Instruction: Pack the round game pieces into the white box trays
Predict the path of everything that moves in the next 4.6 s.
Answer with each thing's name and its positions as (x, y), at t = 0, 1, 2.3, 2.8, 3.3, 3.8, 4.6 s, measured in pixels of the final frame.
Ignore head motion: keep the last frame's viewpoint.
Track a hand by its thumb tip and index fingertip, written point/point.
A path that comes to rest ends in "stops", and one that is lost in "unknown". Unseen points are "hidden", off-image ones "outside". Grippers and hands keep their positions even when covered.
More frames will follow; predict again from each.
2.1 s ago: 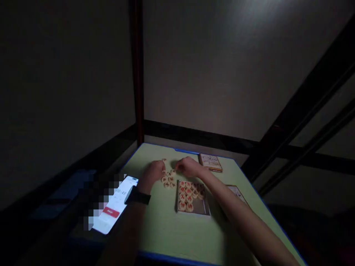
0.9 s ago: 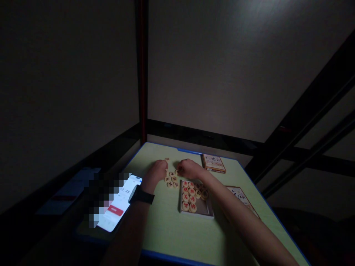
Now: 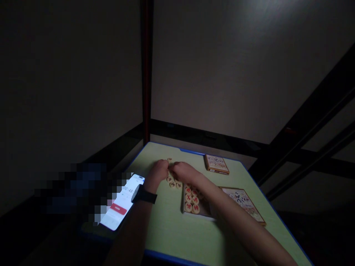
round wooden chess piece: hidden hidden (197, 175) (198, 176) (199, 178) (199, 179) (201, 184)
left hand: (164, 170)/(168, 169) (188, 166)/(191, 172) (200, 182)/(197, 175) (201, 184)/(199, 177) (203, 184)/(200, 179) (202, 185)/(201, 178) (203, 191)/(203, 181)
right hand: (174, 173)/(171, 174) (192, 177)/(189, 172) (203, 206)/(193, 191) (208, 205)/(203, 204) (206, 203)/(204, 205) (205, 204)/(203, 204) (203, 190)/(198, 183)

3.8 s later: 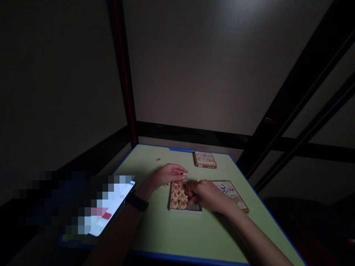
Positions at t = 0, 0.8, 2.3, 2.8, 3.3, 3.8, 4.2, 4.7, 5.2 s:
round wooden chess piece: (185, 175) (186, 180) (188, 191) stops
round wooden chess piece: (158, 160) (158, 160) (158, 160) (160, 162) (163, 164) (165, 167) (163, 166) stops
left hand: (187, 180)/(187, 174) (186, 186)/(188, 177) (156, 163)/(156, 162) (159, 164)/(161, 159) (159, 166)/(163, 165) (163, 168)/(167, 165) (170, 172)/(173, 171) (161, 166)/(161, 166) (162, 167)/(161, 168)
right hand: (193, 199)/(190, 199) (188, 186)/(184, 179) (196, 199)/(188, 193) (197, 197)/(188, 191) (197, 196)/(188, 192) (197, 195)/(188, 191) (198, 196)/(189, 194) stops

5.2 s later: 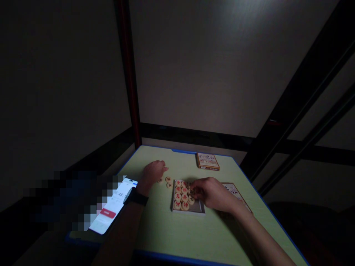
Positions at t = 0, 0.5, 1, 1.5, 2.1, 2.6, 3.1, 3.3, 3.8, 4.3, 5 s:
round wooden chess piece: (164, 168) (164, 169) (165, 169) (165, 169) (165, 169) (169, 167) (170, 170) (169, 171) (168, 170) (169, 171) (176, 169)
left hand: (165, 168)/(164, 169) (162, 164)/(163, 168) (163, 172)/(165, 168) (164, 171)/(166, 167) (164, 171)/(166, 168) (169, 170)/(171, 168) (172, 174)/(172, 171) (171, 175)/(172, 172) (171, 175)/(171, 171) (168, 175)/(172, 171) (176, 173)/(179, 168)
right hand: (199, 196)/(192, 195) (195, 192)/(190, 191) stops

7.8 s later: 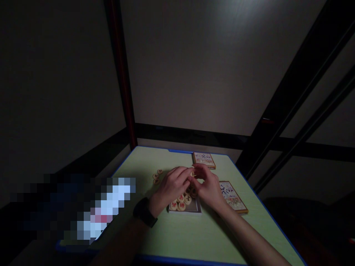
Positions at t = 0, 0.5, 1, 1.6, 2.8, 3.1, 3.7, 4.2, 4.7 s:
round wooden chess piece: (192, 174) (196, 177) hidden hidden (195, 200) stops
round wooden chess piece: hidden hidden hidden hidden hidden hidden (153, 176) (159, 182) (194, 182)
left hand: (186, 177)/(195, 171) (185, 181)/(193, 164) (177, 173)/(185, 164) (176, 171)/(184, 165) (156, 185)/(158, 182) (157, 189)/(157, 184) (153, 185)/(156, 179) (154, 185)/(160, 183) (195, 191)/(195, 180)
right hand: (190, 177)/(192, 166) (196, 180)/(194, 172) (198, 200)/(192, 198) (202, 200)/(193, 200) (206, 190)/(203, 192) (204, 190)/(203, 193) (205, 190)/(203, 193) (204, 190)/(202, 194) (199, 196)/(197, 185)

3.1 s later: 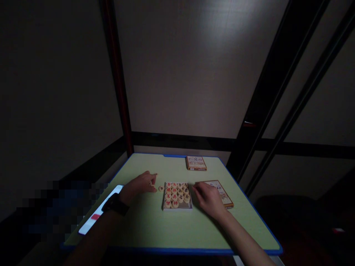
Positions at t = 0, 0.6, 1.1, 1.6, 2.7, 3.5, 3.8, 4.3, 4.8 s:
round wooden chess piece: hidden (149, 179) (155, 185) (186, 181) (194, 184) (189, 193) (190, 199) (188, 205) (189, 205)
round wooden chess piece: hidden (153, 186) hidden hidden (185, 181) (180, 175) stops
left hand: (153, 191)/(153, 187) (149, 188)/(152, 182) (151, 188)/(156, 186) (186, 189)/(186, 180) (189, 186)/(188, 180) (185, 176)/(182, 172) (185, 178)/(182, 173) stops
right hand: (195, 188)/(194, 191) (195, 188)/(194, 191) (194, 188)/(194, 193) (190, 193)/(188, 184) (196, 188)/(192, 183) (190, 197)/(186, 197) (186, 205)/(184, 197) (183, 218)/(181, 205) (184, 216)/(183, 205)

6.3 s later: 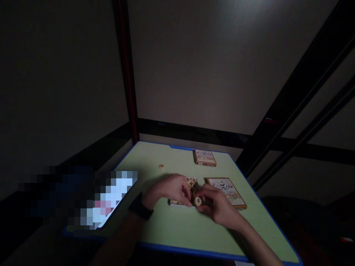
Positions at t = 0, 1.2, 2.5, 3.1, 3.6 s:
left hand: (189, 206)/(189, 201) (183, 199)/(186, 188) (162, 170)/(165, 170) stops
right hand: (198, 207)/(194, 201) (199, 209)/(197, 205) (195, 211)/(189, 201) (196, 206)/(191, 205) (194, 209)/(195, 209)

